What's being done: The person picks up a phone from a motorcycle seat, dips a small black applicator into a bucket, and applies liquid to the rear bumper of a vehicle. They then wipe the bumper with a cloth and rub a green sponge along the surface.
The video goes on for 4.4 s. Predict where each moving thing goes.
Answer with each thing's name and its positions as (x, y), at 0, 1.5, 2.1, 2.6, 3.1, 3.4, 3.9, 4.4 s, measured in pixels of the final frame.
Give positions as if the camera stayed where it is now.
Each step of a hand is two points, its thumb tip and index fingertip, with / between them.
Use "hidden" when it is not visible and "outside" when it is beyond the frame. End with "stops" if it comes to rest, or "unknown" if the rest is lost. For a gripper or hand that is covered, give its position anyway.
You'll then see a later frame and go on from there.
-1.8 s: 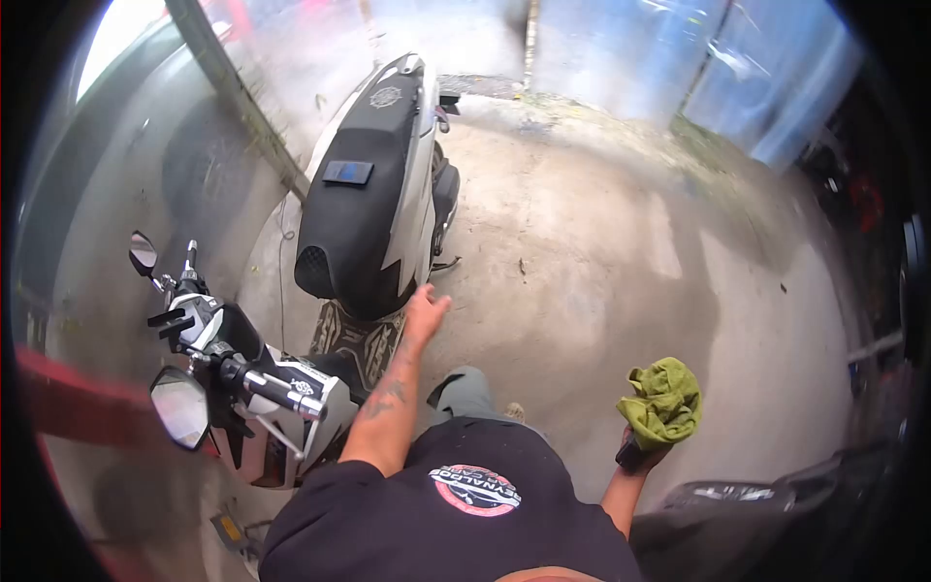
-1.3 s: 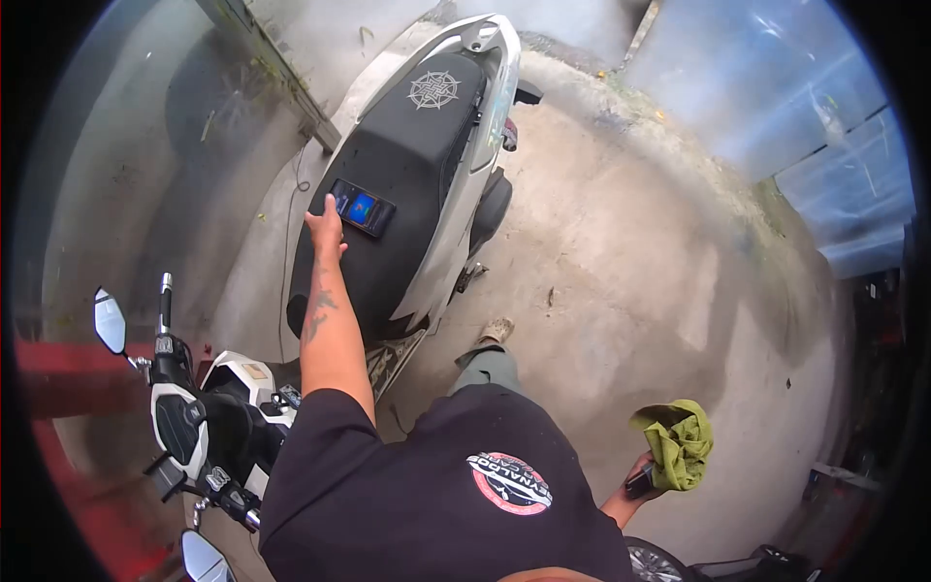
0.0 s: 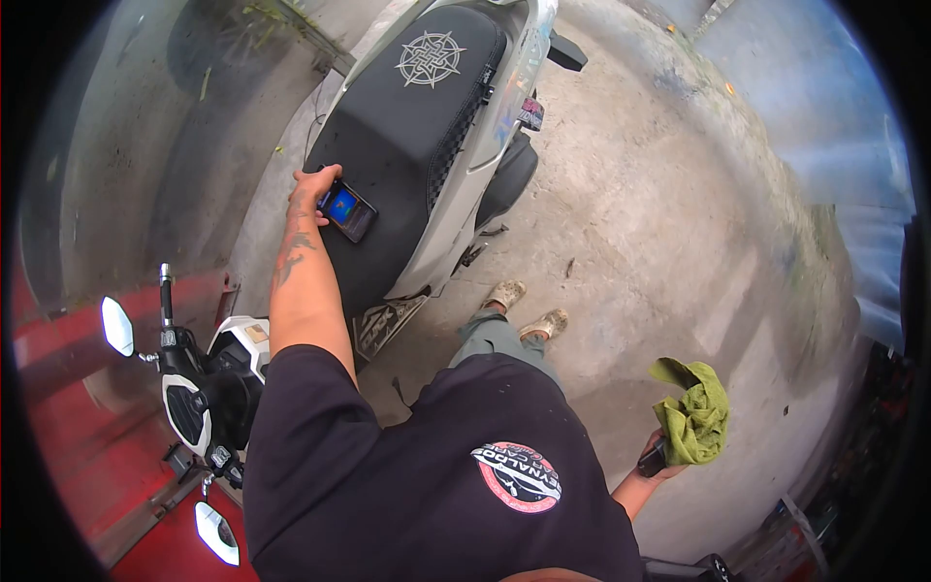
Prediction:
green microfiber cloth: (692, 412) (653, 401) (603, 401) (604, 425) (549, 574) outside outside outside
dark rectangular applicator block: (653, 458) (615, 455) (571, 450) (572, 481) (499, 555) (486, 573) (408, 557) (337, 506)
left hand: (338, 174)/(296, 177) (498, 276)/(494, 234) (557, 435)/(603, 349) (596, 431)/(615, 409) outside outside outside outside
right hand: (699, 446)/(700, 422) (667, 433)/(664, 404) (618, 417)/(610, 388) (596, 478)/(604, 457) outside/(507, 581) outside/(493, 578) (411, 562)/(405, 559) (332, 512)/(335, 503)

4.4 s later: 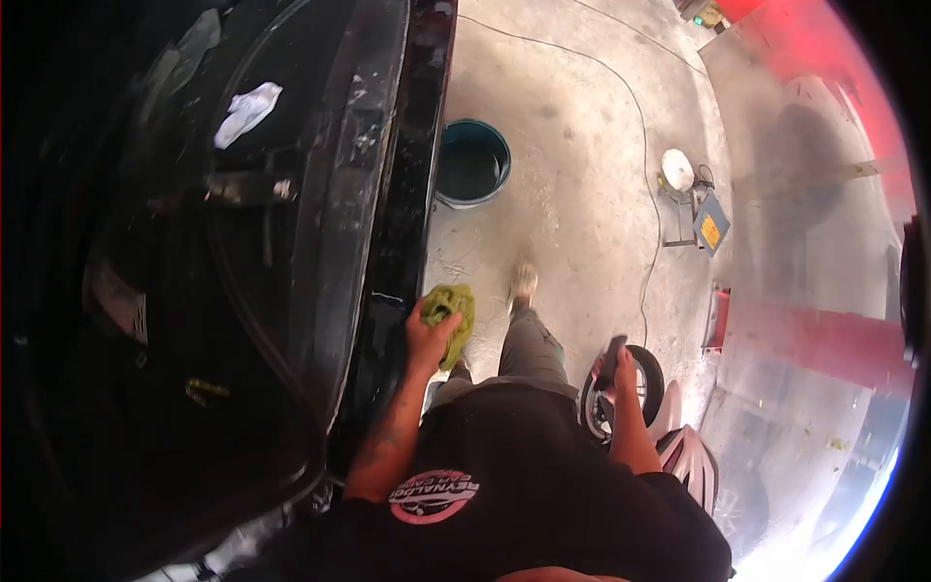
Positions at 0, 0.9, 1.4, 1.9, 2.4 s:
green microfiber cloth: (448, 319) (488, 110) (424, 121) (493, 375) hidden
dark rectangular applicator block: (611, 362) (499, 185) (559, 125) (544, 93) (439, 106)
left hand: (457, 315)/(447, 300) (505, 111)/(480, 106) (448, 133)/(421, 105) (499, 359)/(487, 365) (604, 368)/(604, 373)
right hand: (617, 345)/(611, 342) (483, 173)/(481, 176) (545, 115)/(545, 122) (546, 102)/(539, 84) (453, 113)/(437, 100)

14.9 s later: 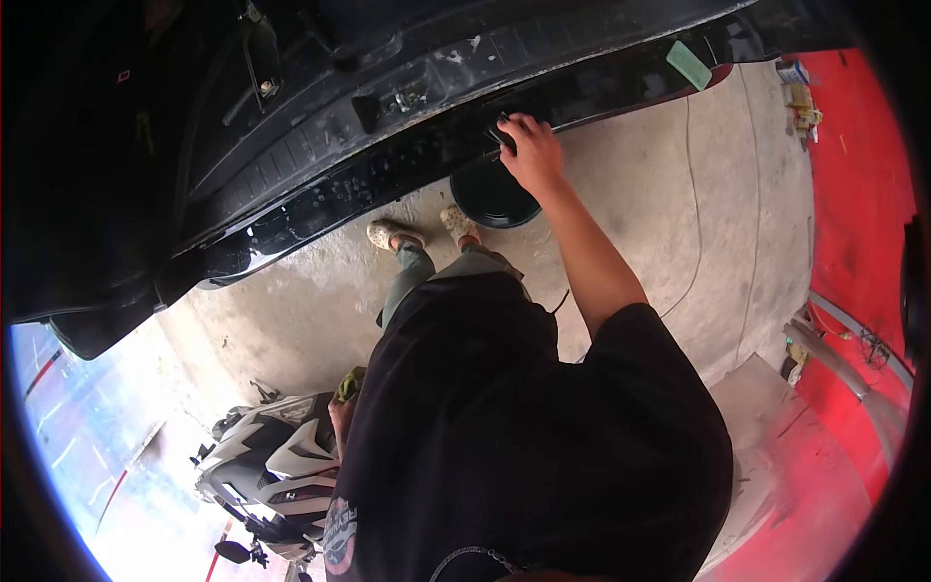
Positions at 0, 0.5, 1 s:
right hand: (507, 146)/(501, 122) (499, 152)/(496, 130) (491, 156)/(488, 133)

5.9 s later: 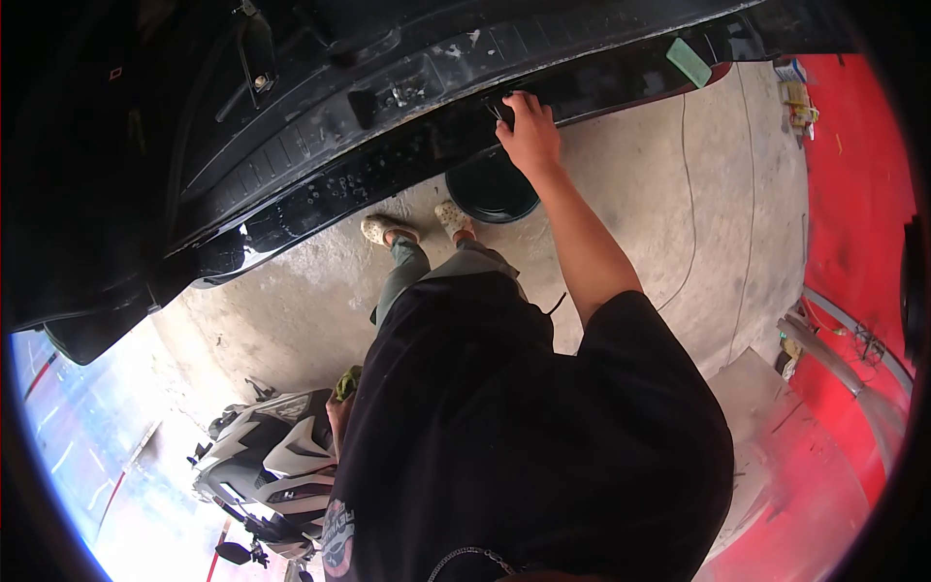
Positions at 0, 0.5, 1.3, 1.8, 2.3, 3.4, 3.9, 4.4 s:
dark rectangular applicator block: (505, 113) (501, 126) (483, 142) (476, 137) (468, 132) (489, 130) (506, 125) (518, 134)
right hand: (504, 128)/(508, 105) (499, 134)/(502, 111) (483, 149)/(484, 126) (476, 149)/(478, 126) (467, 144)/(469, 121) (480, 137)/(494, 118) (499, 132)/(511, 113) (515, 142)/(521, 122)

